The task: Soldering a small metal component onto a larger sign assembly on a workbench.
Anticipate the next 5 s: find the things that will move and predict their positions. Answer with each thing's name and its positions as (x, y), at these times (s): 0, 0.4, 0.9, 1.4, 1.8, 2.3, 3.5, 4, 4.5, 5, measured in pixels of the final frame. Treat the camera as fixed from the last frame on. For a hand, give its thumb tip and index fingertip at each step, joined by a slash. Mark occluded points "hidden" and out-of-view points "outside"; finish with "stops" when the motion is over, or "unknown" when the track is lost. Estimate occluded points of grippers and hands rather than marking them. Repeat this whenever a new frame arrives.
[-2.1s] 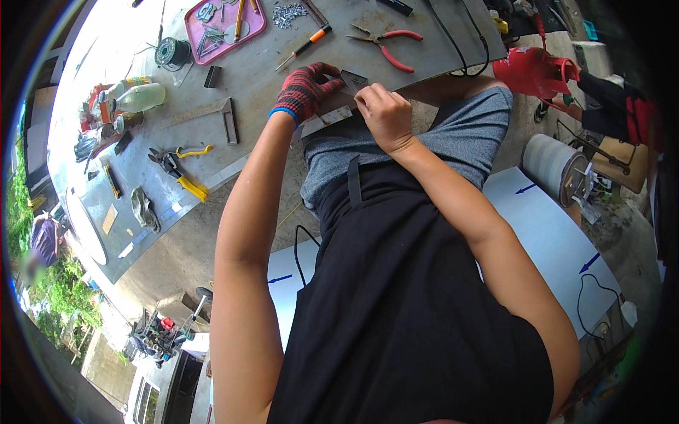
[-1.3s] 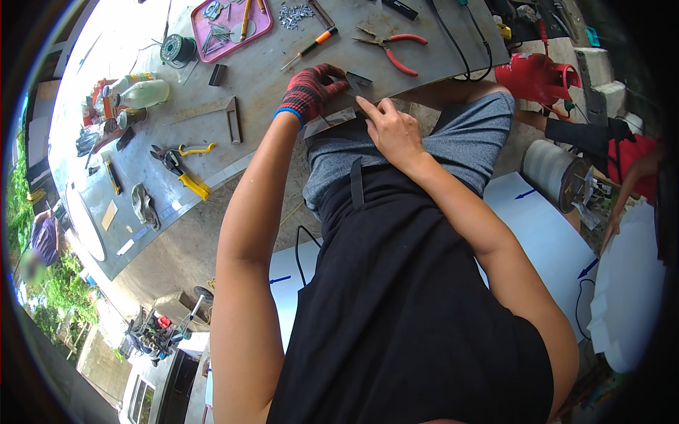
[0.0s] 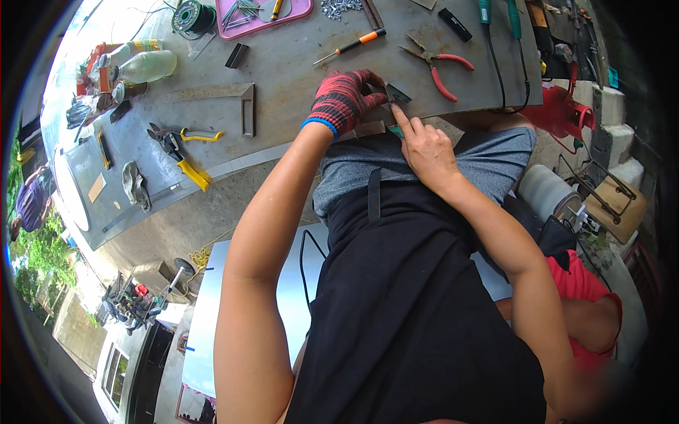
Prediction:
thin metal flux applicator strip: hidden hidden hidden hidden hidden hidden outside (436, 116) (414, 115) (411, 112)
small dark sheet-metal piece: (397, 98) (397, 98) (398, 99) (396, 97) (397, 96) (390, 98) (388, 97) (385, 91) stops
left hand: (384, 98)/(378, 86) (384, 99)/(378, 85) (384, 99)/(378, 85) (383, 99)/(376, 84) (384, 98)/(378, 84) (377, 100)/(372, 87) (374, 96)/(370, 84) (374, 92)/(369, 79) stops
right hand: (410, 138)/(395, 104) (412, 137)/(393, 104) (405, 144)/(404, 108) (400, 136)/(402, 104) (400, 137)/(398, 105) (456, 37)/(461, 25) outside (442, 120)/(446, 114) (416, 123)/(422, 116) (413, 120)/(418, 113)

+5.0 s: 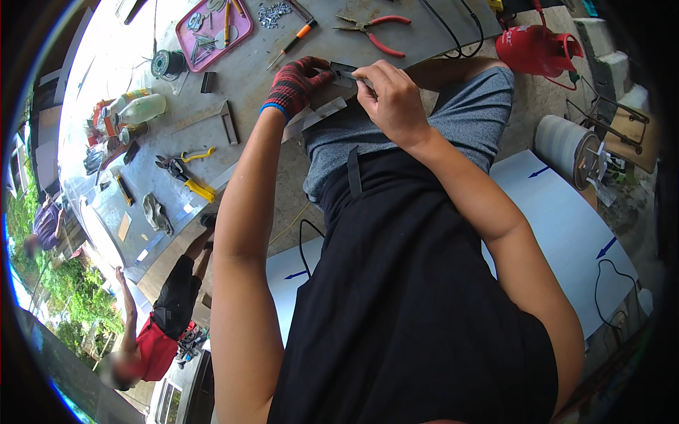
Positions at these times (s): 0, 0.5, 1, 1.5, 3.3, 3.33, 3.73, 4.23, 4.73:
green-handled soldering iron: hidden hidden hidden hidden outside outside (421, 44) (409, 113) (401, 110)
right hand: (362, 85)/(361, 76) (368, 91)/(367, 82) (368, 90)/(365, 80) (365, 90)/(361, 79) outside outside (445, 74)/(441, 42) (434, 147)/(426, 117) (423, 144)/(417, 114)

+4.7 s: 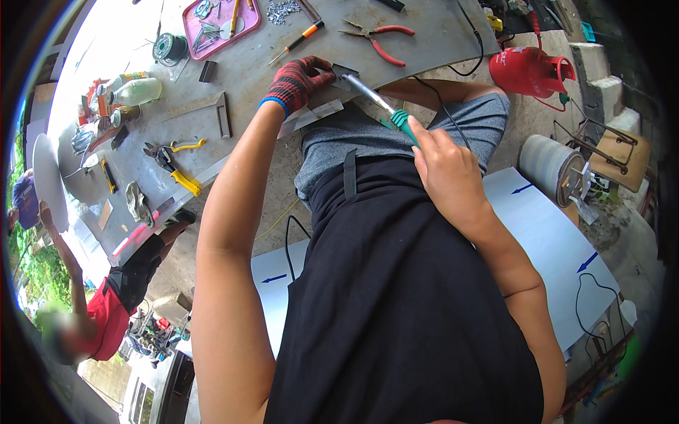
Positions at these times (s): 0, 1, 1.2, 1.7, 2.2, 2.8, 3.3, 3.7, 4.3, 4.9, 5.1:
right hand: (417, 151)/(414, 121) (410, 147)/(410, 116) (410, 147)/(409, 117) (407, 152)/(406, 123) (404, 153)/(405, 122) (403, 155)/(403, 124) (406, 152)/(403, 123) stops

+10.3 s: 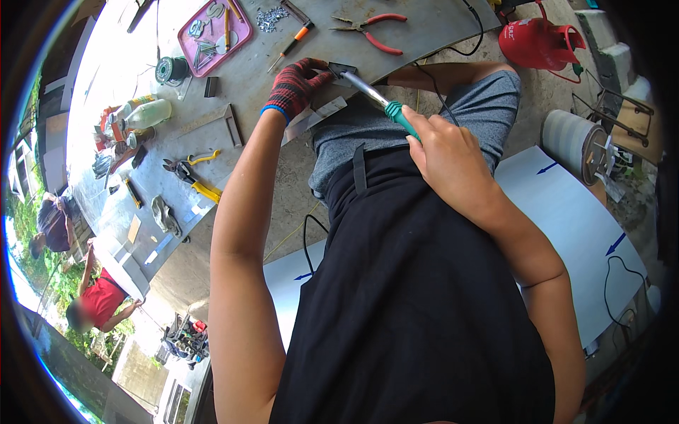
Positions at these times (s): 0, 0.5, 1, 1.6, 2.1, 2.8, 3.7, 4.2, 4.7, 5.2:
green-handled soldering iron: (392, 109) (391, 109) (403, 112) outside outside outside hidden hidden outside outside
small dark sheet-metal piece: (341, 73) (341, 73) (341, 74) (342, 76) (345, 75) (348, 75) (340, 75) (343, 75) (342, 71) (355, 67)
right hand: (412, 140)/(411, 110) (411, 139)/(410, 110) (420, 143)/(417, 112) (473, 4)/outside outside outside (384, 82)/(381, 63) (363, 84)/(360, 64) (357, 80)/(352, 61) (368, 74)/(360, 56)

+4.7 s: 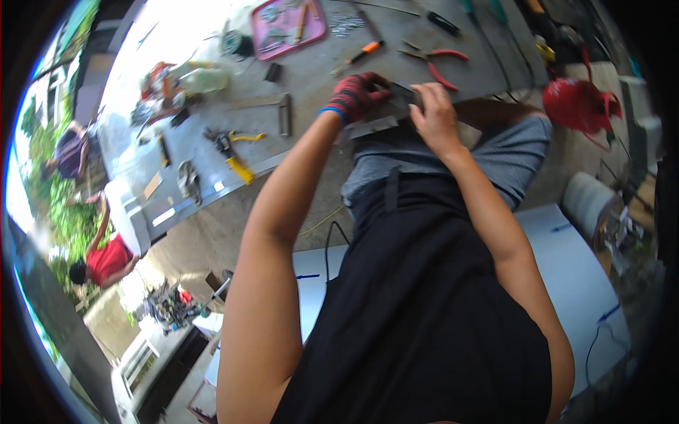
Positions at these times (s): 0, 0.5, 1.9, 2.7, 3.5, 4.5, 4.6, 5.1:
small dark sheet-metal piece: (401, 94) (413, 93) (415, 91) (413, 91) (413, 91) (404, 94) stops
left hand: (386, 94)/(382, 86) (402, 97)/(399, 88) (403, 94)/(400, 85) (402, 94)/(401, 85) (402, 94)/(399, 85) (394, 97)/(390, 88) (393, 97)/(388, 87) (390, 97)/(384, 86)
right hand: (413, 107)/(414, 87) (423, 103)/(421, 85) (426, 101)/(423, 81) (425, 103)/(422, 82) (426, 102)/(423, 82) (422, 105)/(421, 86) stops

